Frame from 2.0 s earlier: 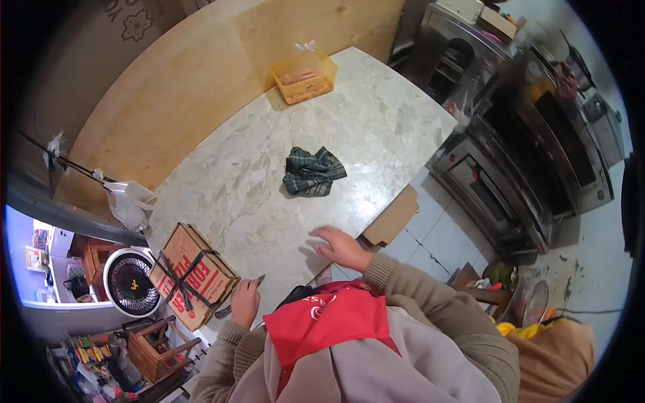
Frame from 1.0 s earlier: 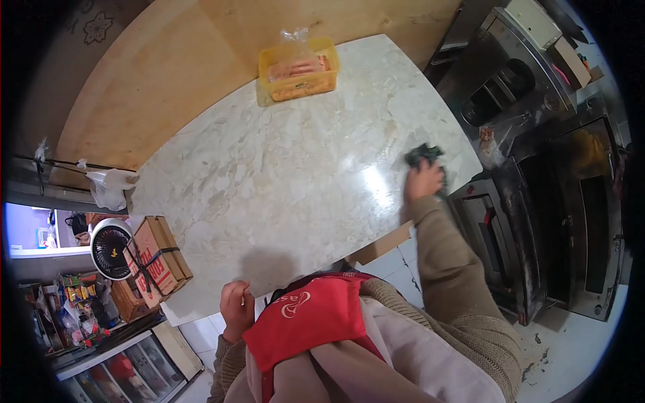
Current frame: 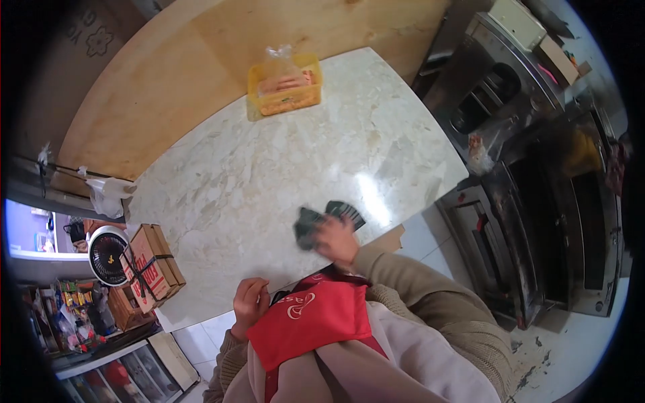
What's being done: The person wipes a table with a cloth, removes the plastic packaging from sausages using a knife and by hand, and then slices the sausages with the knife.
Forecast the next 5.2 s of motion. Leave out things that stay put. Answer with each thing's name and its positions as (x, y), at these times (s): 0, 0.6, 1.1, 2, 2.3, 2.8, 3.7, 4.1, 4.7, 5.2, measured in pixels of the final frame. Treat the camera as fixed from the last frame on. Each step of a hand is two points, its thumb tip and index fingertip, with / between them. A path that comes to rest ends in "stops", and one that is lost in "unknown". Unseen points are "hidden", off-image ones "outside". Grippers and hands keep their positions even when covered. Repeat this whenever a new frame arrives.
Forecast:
green plaid cloth: (324, 220) (220, 236) stops
yellow plastic container: (285, 87) (285, 87) (297, 100) (343, 148) (343, 148) (343, 148) (343, 148) (343, 148) (343, 148) (340, 119)
clear plastic bag of sausages: (283, 77) (283, 77) (291, 93) (354, 139) (347, 141) (342, 142) (286, 118) (265, 192) (278, 208) (277, 211)
kitchen knife: hidden hidden hidden (361, 211) (382, 154) (360, 116) (357, 37) (300, 128) (346, 172) (348, 129)
left hand: (261, 287)/(263, 281) (229, 284)/(226, 279) (250, 276)/(249, 270) (354, 202)/(350, 191) (336, 136)/(326, 128) (328, 127)/(330, 121) (199, 118)/(217, 121) (231, 214)/(240, 216) (279, 219)/(278, 214) (270, 210)/(275, 203)
right hand: (322, 243)/(318, 232) (262, 133)/(259, 120) (315, 118)/(316, 117) (363, 236)/(351, 227) (376, 184)/(369, 174) (356, 136)/(344, 120) (346, 48)/(314, 40) (298, 147)/(283, 143) (359, 190)/(353, 174) (356, 153)/(353, 134)

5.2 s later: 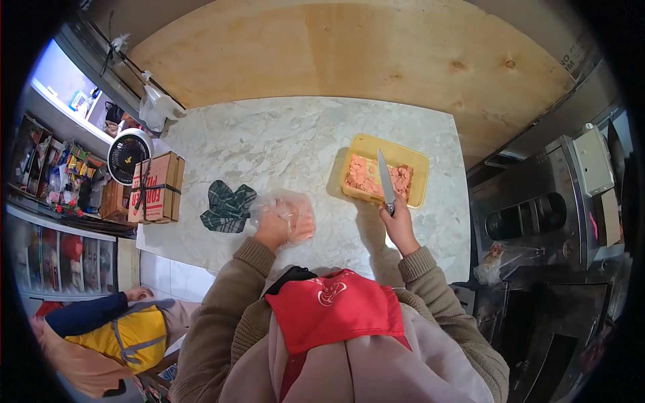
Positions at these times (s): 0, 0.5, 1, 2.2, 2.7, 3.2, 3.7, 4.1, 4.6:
yellow plastic container: (385, 172) (385, 173) (402, 180) stops
clear plastic bag of sausages: (288, 215) (288, 216) (286, 215) (283, 215) (282, 216) (282, 216) (277, 188) (293, 128) (296, 127)
kitchen knife: (387, 183) (373, 192) (412, 189) (336, 221) (330, 224) (296, 255) (264, 215) (273, 155) (324, 225)
bunch of sausages: hidden hidden hidden (285, 221) (265, 212) (214, 213) (206, 245) (231, 241) (291, 215)
left hand: (283, 209)/(291, 206) (287, 207)/(301, 208) (299, 231)/(293, 215) (282, 214)/(288, 212) (276, 223)/(263, 200) (221, 210)/(201, 188) (213, 246)/(197, 223) (242, 245)/(228, 224) (295, 228)/(296, 211)
right hand: (381, 209)/(389, 191) (370, 215)/(379, 195) (406, 213)/(416, 196) (337, 246)/(342, 225) (331, 251)/(331, 238) (310, 267)/(304, 259) (274, 224)/(268, 211) (286, 158)/(277, 139) (328, 243)/(335, 224)

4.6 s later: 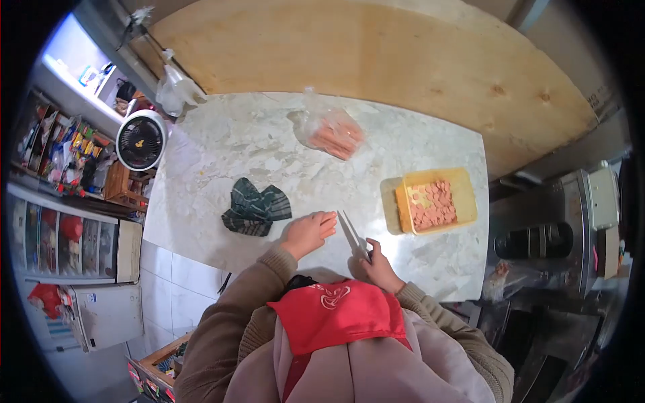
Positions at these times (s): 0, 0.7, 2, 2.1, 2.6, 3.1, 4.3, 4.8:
kitchen knife: (357, 238) (369, 257) (364, 252) (364, 252) (363, 250) (361, 245) (359, 244) (374, 247)
pink sausage: hidden hidden (360, 248) (360, 248) (359, 247) (361, 249) (347, 267) (347, 267)
left hand: (325, 237)/(326, 219) (328, 242)/(338, 209) (335, 238)/(337, 232) (335, 238)/(337, 232) (335, 238)/(337, 234) (336, 238)/(338, 234) (343, 240)/(339, 234) (343, 240)/(341, 232)
right hand: (359, 256)/(367, 237) (375, 277)/(375, 261) (380, 278)/(371, 256) (379, 279)/(371, 257) (378, 273)/(371, 254) (368, 260)/(365, 252) (363, 257)/(365, 256) (386, 268)/(377, 250)

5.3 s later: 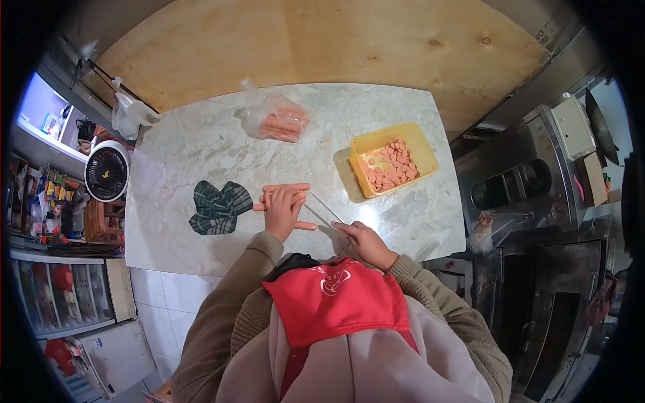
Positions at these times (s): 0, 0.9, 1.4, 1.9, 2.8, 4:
kitchen knife: (335, 216) (332, 234) (330, 232) (326, 230) (326, 224) (318, 215)
pink sausage: (299, 225) (298, 216) (299, 215) (298, 217) (296, 212) (297, 211)
left hand: (302, 203)/(297, 193) (310, 228)/(309, 218) (310, 226)/(309, 217) (309, 228)/(308, 217) (307, 219)/(308, 209) (307, 219)/(309, 207)
right hand: (347, 239)/(333, 225) (356, 253)/(342, 235) (350, 250)/(338, 232) (345, 246)/(336, 229) (349, 243)/(333, 225) (329, 231)/(331, 228)

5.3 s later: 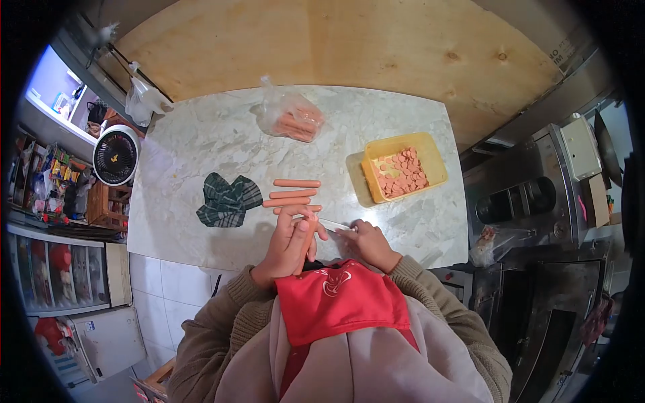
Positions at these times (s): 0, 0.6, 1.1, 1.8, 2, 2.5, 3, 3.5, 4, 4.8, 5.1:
kitchen knife: (341, 226) (357, 236) (377, 249) stops
pink sausage: (305, 245) (298, 255) (303, 256) (304, 260) (299, 262) (298, 258) (290, 258) (257, 228) (273, 226) (299, 224) (300, 230)
pink sausage: (297, 209) (297, 209) (297, 209) (297, 209) (297, 209) (297, 209) (297, 209) (297, 209) (297, 209) (319, 239) (317, 246)
clear sausage casing: hidden hidden hidden hidden hidden hidden hidden (281, 272) (341, 184) (349, 184) (349, 184)
left hand: (304, 221)/(310, 213) (308, 227)/(312, 226) (308, 226)/(321, 234) (293, 231)/(317, 251) (291, 233)/(313, 250) (287, 243)/(307, 248) (280, 224)/(297, 236) (235, 194)/(246, 203) (295, 205)/(296, 205) (311, 223)/(317, 219) (314, 229)/(316, 224)
right hand: (349, 240)/(337, 228) (323, 235)/(322, 231) (329, 235)/(328, 234) (325, 243)/(323, 244) (324, 241)/(324, 242) (321, 241)/(321, 240) (303, 268)/(303, 266) (308, 294)/(310, 292) (358, 203)/(355, 205) (329, 215)/(323, 201) (326, 219)/(325, 218)

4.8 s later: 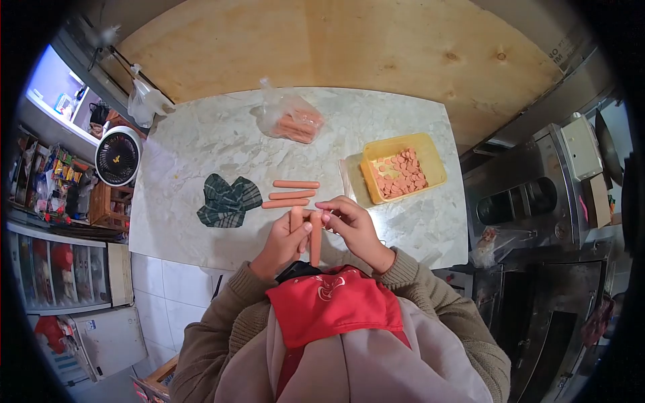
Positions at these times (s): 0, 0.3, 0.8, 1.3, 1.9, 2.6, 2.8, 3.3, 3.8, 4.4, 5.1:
pink sausage: (296, 224) (297, 230) (297, 231) (290, 237) (296, 240) (289, 235) (286, 235) (269, 221) (273, 241) (266, 255) (248, 264)
pink sausage: (315, 239) (313, 246) (314, 253) (307, 249) (310, 254) (299, 260) (297, 264) (279, 242) (285, 258) (281, 258) (257, 268)
clear sausage casing: hidden hidden hidden hidden hidden hidden hidden hidden hidden (313, 229) (319, 176)
left hand: (308, 223)/(314, 219) (310, 229)/(312, 224) (313, 236)/(311, 230) (307, 238)/(306, 234) (300, 244)/(310, 220) (294, 231)/(309, 231) (296, 232)/(307, 244) (249, 208)/(264, 215) (252, 217)/(267, 218) (281, 270)/(288, 250) (262, 269)/(264, 254)
right hand: (325, 215)/(319, 201) (322, 219)/(321, 218) (324, 217)/(323, 224) (326, 215)/(325, 222) (318, 229)/(317, 234) (315, 250)/(318, 252) (310, 260)/(316, 259) (308, 272)/(314, 267) (316, 259)/(318, 261) (336, 207)/(337, 210) (340, 186)/(344, 186)

